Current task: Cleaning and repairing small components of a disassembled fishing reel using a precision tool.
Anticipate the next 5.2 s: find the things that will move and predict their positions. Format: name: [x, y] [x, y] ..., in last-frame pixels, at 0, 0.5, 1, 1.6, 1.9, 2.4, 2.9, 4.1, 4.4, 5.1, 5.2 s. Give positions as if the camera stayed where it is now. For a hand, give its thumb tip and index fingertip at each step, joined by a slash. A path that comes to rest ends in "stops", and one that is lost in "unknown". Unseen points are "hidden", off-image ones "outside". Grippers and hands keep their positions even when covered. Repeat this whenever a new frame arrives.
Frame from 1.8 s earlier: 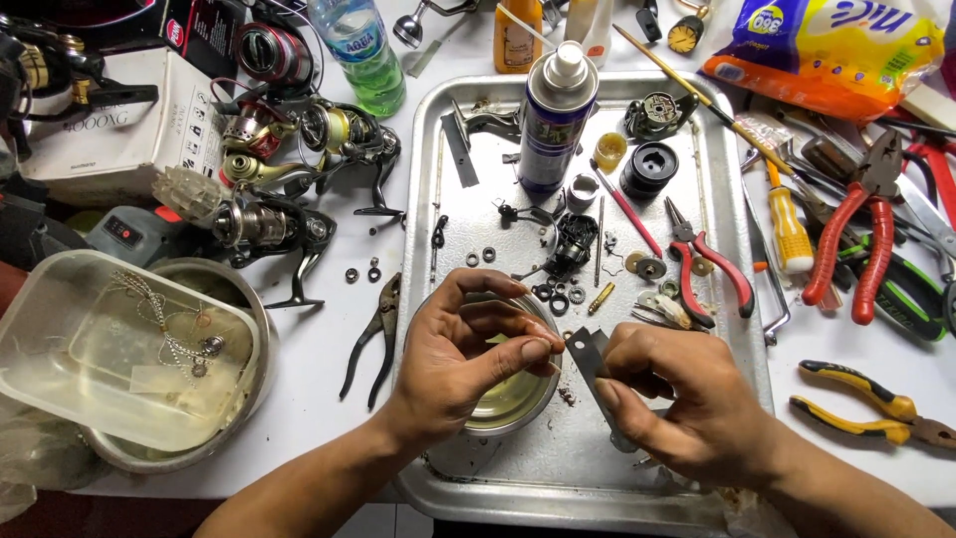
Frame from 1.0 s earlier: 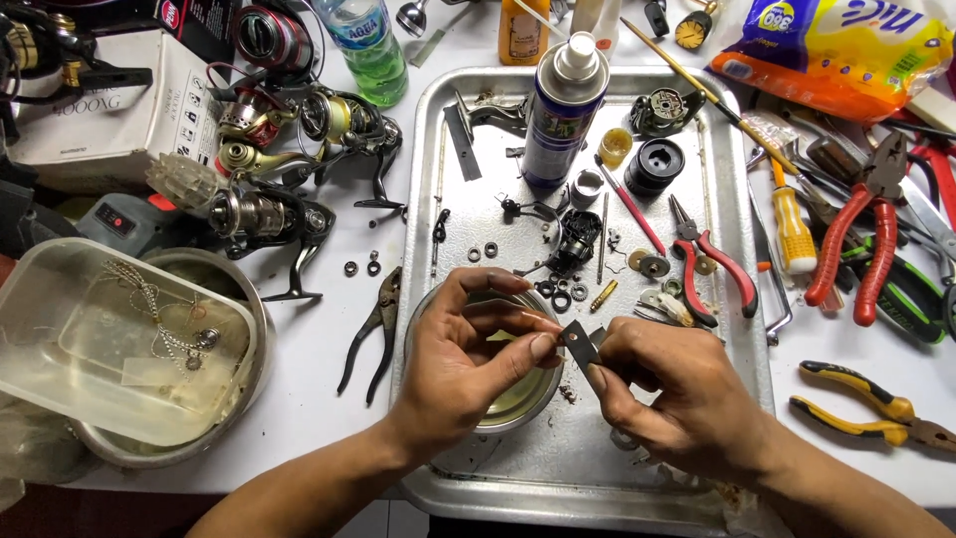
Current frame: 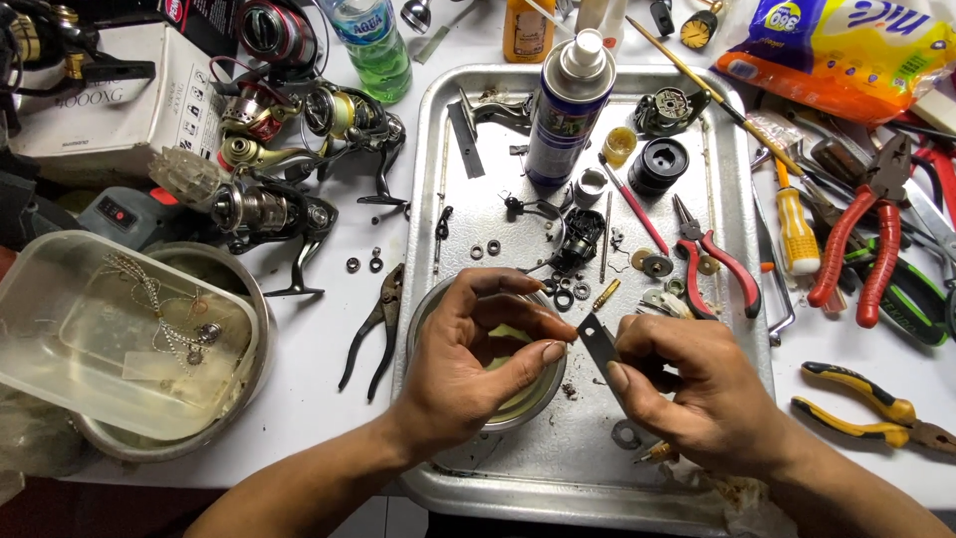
flat dark cutter blade: [611, 360] [645, 352] [652, 309] [665, 303] [664, 304] [671, 299] [670, 307] [669, 228] [669, 225] [638, 239] [638, 235]
tiny metal reel part: hidden hidden hidden hidden hidden [610, 363] [590, 306] [632, 221] [623, 227] [614, 219] [611, 222]
left hand: [557, 355]/[537, 291] [573, 425]/[581, 382] [593, 398]/[576, 409] [598, 394]/[579, 409] [615, 403]/[609, 391] [604, 367]/[594, 359] [566, 321]/[585, 298] [619, 228]/[623, 216] [612, 228]/[600, 182] [601, 219]/[577, 180] [597, 226]/[574, 188]
right hand: [610, 368]/[632, 384] [645, 346]/[667, 362] [649, 315]/[667, 325] [664, 308]/[680, 320] [664, 304]/[678, 313] [675, 305]/[688, 315] [674, 303]/[679, 319] [681, 230]/[679, 235] [676, 233]/[662, 226] [645, 250]/[639, 250] [641, 247]/[640, 249]

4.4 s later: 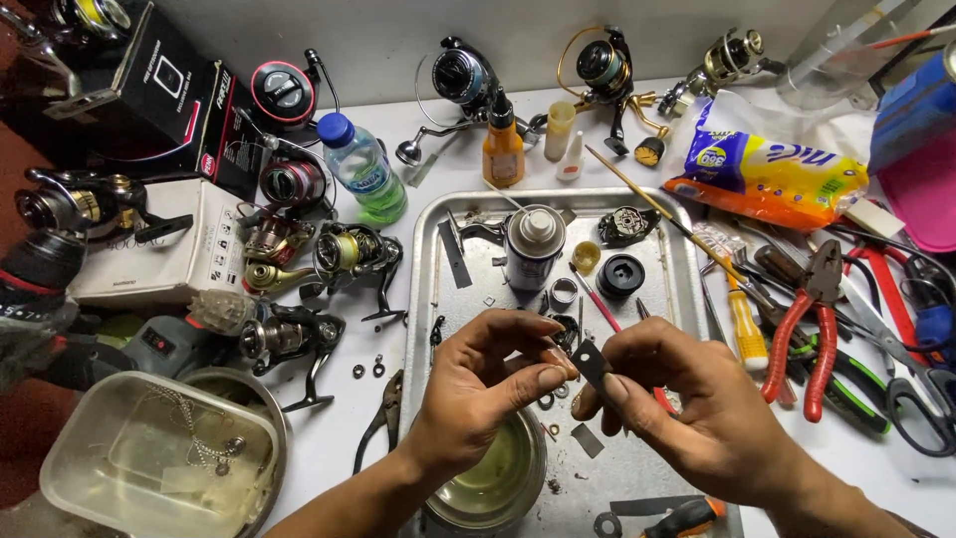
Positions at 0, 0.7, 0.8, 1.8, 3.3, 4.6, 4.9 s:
flat dark cutter blade: [600, 378] [586, 373] [584, 372] [606, 374] [619, 371] [560, 443] [560, 442]
tiny metal reel part: [568, 374] [557, 372] [556, 372] [555, 375] [558, 365] [550, 421] [551, 420]
left hand: [557, 376]/[549, 332] [547, 372]/[527, 338] [545, 376]/[526, 343] [550, 378]/[550, 358] [547, 382]/[549, 360] [539, 429]/[541, 414] [539, 429]/[541, 413]
right hand: [604, 390]/[598, 375] [590, 386]/[589, 379] [585, 386]/[588, 381] [569, 394]/[572, 390] [586, 394]/[561, 379] [572, 435]/[547, 402] [574, 432]/[547, 403]

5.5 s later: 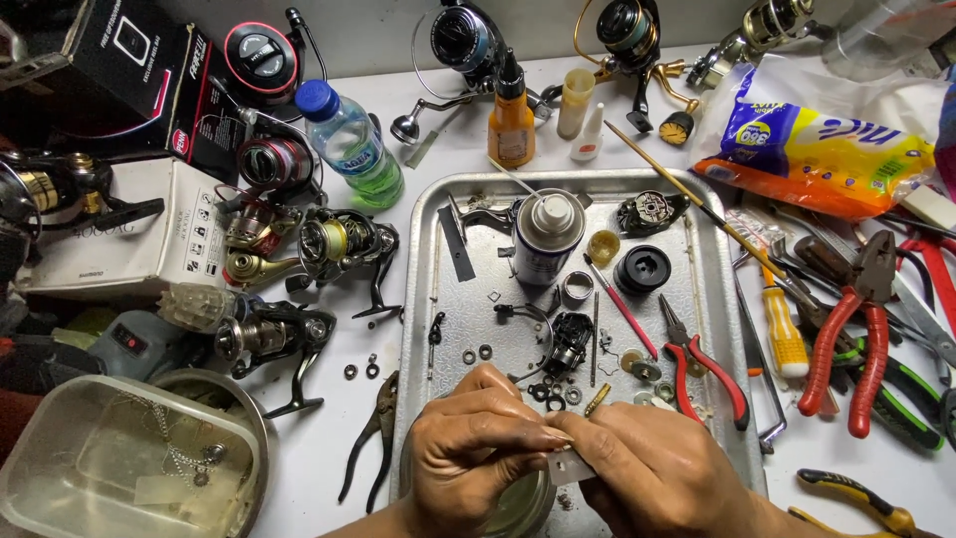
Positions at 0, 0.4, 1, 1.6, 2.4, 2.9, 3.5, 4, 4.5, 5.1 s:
flat dark cutter blade: [575, 465] [575, 470] [573, 468] [575, 461] [576, 467] [580, 454] [622, 436] [625, 439] [629, 433] [612, 454]
left hand: [551, 456]/[554, 438] [551, 454]/[555, 439] [549, 450]/[553, 434] [549, 453]/[553, 438] [552, 460]/[551, 443] [549, 457]/[545, 429] [565, 470]/[566, 443] [564, 471]/[565, 443] stops
right hand: [584, 467]/[556, 419] [590, 468]/[556, 420] [595, 460]/[558, 422] [592, 482]/[556, 423] [594, 462]/[551, 428] [590, 470]/[552, 423] [574, 461]/[581, 461] [573, 466]/[585, 464] [573, 462]/[583, 456] [595, 465]/[573, 445]

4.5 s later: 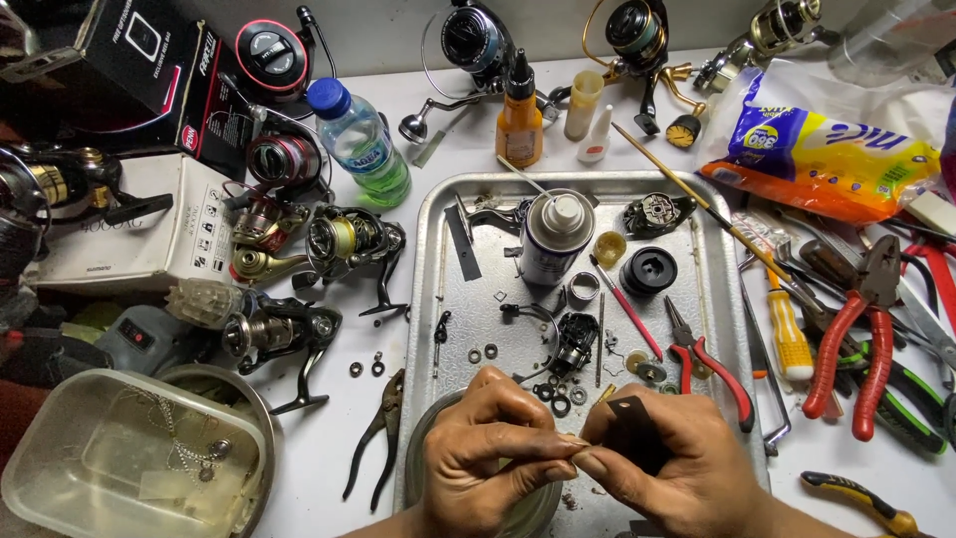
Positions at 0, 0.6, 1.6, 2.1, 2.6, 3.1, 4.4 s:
flat dark cutter blade: [638, 432] [622, 452] [621, 442] [620, 443] [595, 468] [588, 475] [589, 477]
right hand: [583, 459]/[592, 454] [605, 463]/[583, 442] [582, 457]/[579, 444] [582, 460]/[580, 441] [600, 477]/[572, 438] [597, 505]/[568, 437] [600, 494]/[565, 440]

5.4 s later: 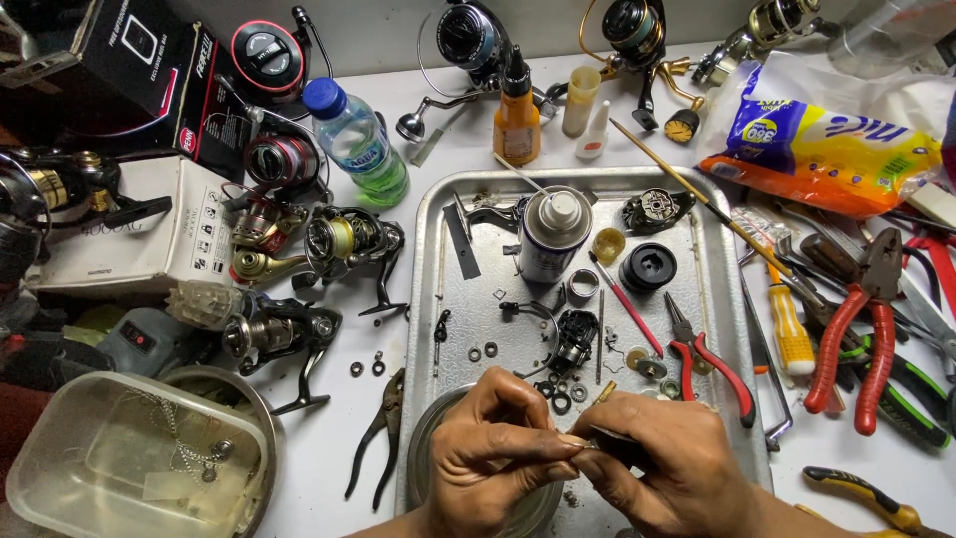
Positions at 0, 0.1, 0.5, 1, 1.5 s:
flat dark cutter blade: [615, 442] [615, 443] [611, 464] [591, 490] [590, 496]
left hand: [574, 468]/[567, 440] [575, 469]/[572, 440] [575, 469]/[572, 443] [560, 479]/[572, 459] [557, 477]/[570, 460]
right hand: [584, 459]/[580, 435] [582, 459]/[578, 435] [600, 482]/[579, 444] [599, 512]/[580, 442] [595, 508]/[582, 440]

